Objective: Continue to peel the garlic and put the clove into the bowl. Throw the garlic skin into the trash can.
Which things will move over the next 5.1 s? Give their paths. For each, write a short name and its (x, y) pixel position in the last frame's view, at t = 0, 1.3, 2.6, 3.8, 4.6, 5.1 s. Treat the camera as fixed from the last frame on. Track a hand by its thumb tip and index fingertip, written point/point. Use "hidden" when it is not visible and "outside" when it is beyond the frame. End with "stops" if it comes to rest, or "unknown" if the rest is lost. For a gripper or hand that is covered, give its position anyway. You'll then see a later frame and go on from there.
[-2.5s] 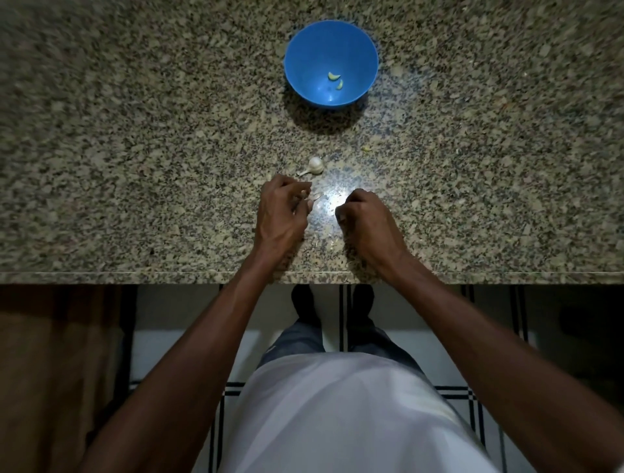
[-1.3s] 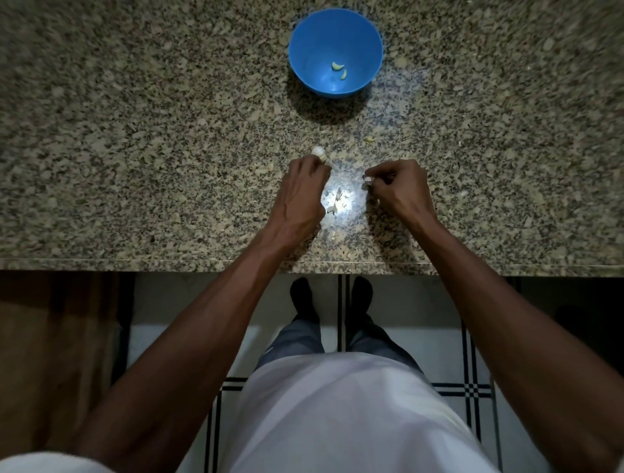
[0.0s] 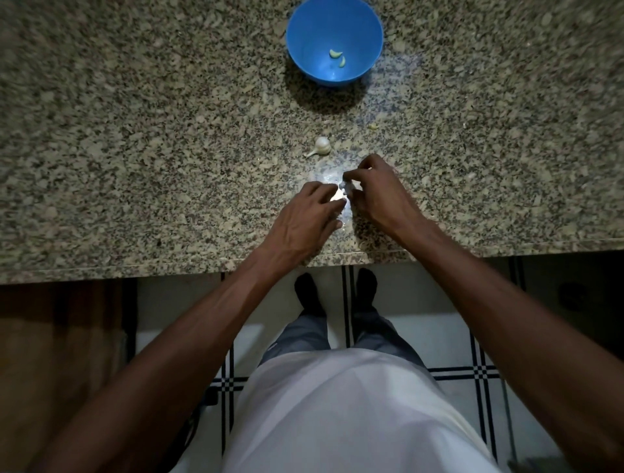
bunch of garlic skins: (347, 187) (364, 219) (326, 207) outside outside hidden
bunch of garlic skins: (339, 198) (311, 214) (283, 216) outside outside hidden
left hand: (340, 222)/(339, 203) (307, 211)/(308, 206) (286, 218)/(284, 212) outside outside unknown
right hand: (352, 188)/(349, 178) (372, 217)/(366, 216) (329, 208)/(324, 204) outside outside unknown

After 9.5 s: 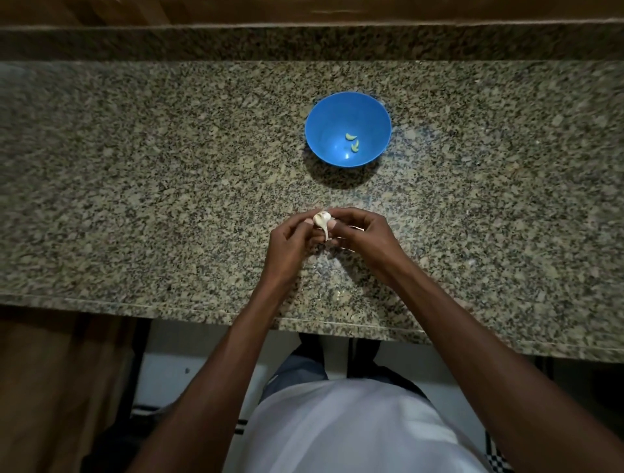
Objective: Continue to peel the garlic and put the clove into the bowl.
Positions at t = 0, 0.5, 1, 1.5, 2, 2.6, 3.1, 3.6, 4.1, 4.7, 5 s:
garlic clove: hidden hidden hidden hidden hidden hidden hidden hidden hidden (308, 226) (324, 228)
left hand: (312, 225)/(319, 212) (321, 232)/(316, 228) (323, 231)/(323, 228) (328, 222)/(328, 220) (326, 227)/(330, 223) (324, 227)/(324, 226) (323, 229)/(328, 233) (324, 229)/(328, 234) (321, 228)/(322, 224) (305, 233)/(302, 227) (323, 235)/(322, 229)

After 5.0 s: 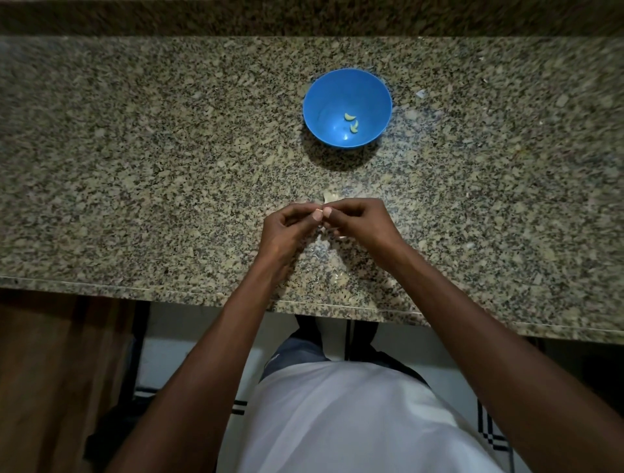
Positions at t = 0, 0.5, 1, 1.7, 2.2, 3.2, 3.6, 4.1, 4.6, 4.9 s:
garlic clove: (322, 211) (353, 222) hidden hidden (338, 205) (334, 208) (335, 216) (335, 222) (335, 220) (333, 214)
left hand: (321, 217)/(320, 211) (346, 225)/(345, 216) (309, 217)/(298, 203) (304, 213)/(298, 202) (333, 210)/(332, 202) (330, 211)/(327, 207) (335, 217)/(330, 217) (330, 223)/(330, 216) (331, 222)/(329, 216) (330, 216)/(327, 213)
right hand: (326, 211)/(325, 208) (353, 230)/(350, 220) (356, 208)/(351, 215) (354, 209)/(356, 221) (342, 210)/(339, 203) (339, 212)/(333, 206) (342, 221)/(337, 215) (343, 225)/(340, 226) (341, 221)/(339, 222) (338, 219)/(335, 217)

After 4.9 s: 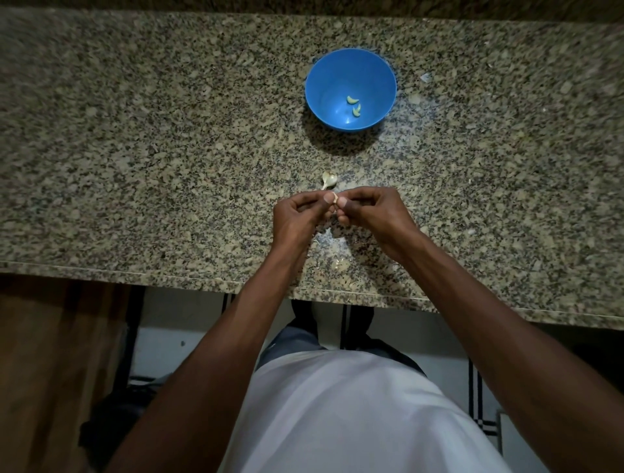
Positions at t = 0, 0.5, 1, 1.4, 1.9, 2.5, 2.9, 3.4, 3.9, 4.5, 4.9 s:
garlic clove: (335, 198) (336, 208) (334, 206) (338, 210) (338, 202) (332, 201) (340, 194) (335, 203) (329, 197) (320, 197) (326, 194)
left hand: (332, 200)/(329, 198) (333, 207)/(329, 203) (334, 209)/(329, 206) (335, 212)/(333, 206) (333, 206)/(332, 205) (326, 198)/(330, 199) (327, 208)/(327, 205) (329, 202)/(329, 196) (326, 196)/(324, 194) (315, 201)/(316, 193) (320, 190)/(320, 192)
right hand: (341, 203)/(338, 201) (338, 209)/(334, 214) (344, 211)/(340, 221) (339, 215)/(339, 224) (349, 209)/(342, 220) (336, 204)/(334, 203) (341, 201)/(338, 195) (335, 204)/(336, 197) (334, 199)/(338, 199) (339, 202)/(341, 203) (336, 196)/(334, 189)

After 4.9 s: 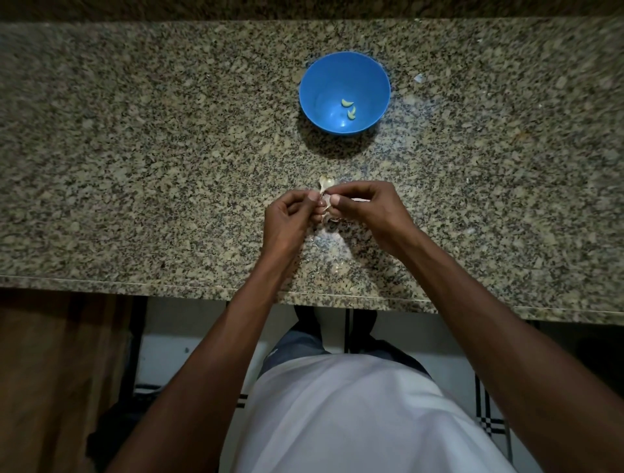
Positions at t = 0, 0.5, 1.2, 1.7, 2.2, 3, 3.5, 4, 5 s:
garlic clove: (324, 199) (334, 204) (337, 210) (336, 206) (335, 204) (338, 201) (339, 201) (339, 200) (331, 203)
left hand: (318, 195)/(318, 196) (326, 201)/(327, 198) (329, 211)/(329, 205) (332, 211)/(331, 202) (328, 203)/(328, 200) (337, 205)/(334, 196) (339, 205)/(335, 195) (340, 203)/(335, 193) (333, 203)/(326, 202)
right hand: (333, 200)/(332, 193) (339, 206)/(339, 201) (343, 216)/(339, 208) (342, 211)/(336, 205) (340, 204)/(336, 201) (342, 204)/(339, 200) (342, 203)/(340, 201) (343, 203)/(340, 200) (335, 206)/(332, 200)

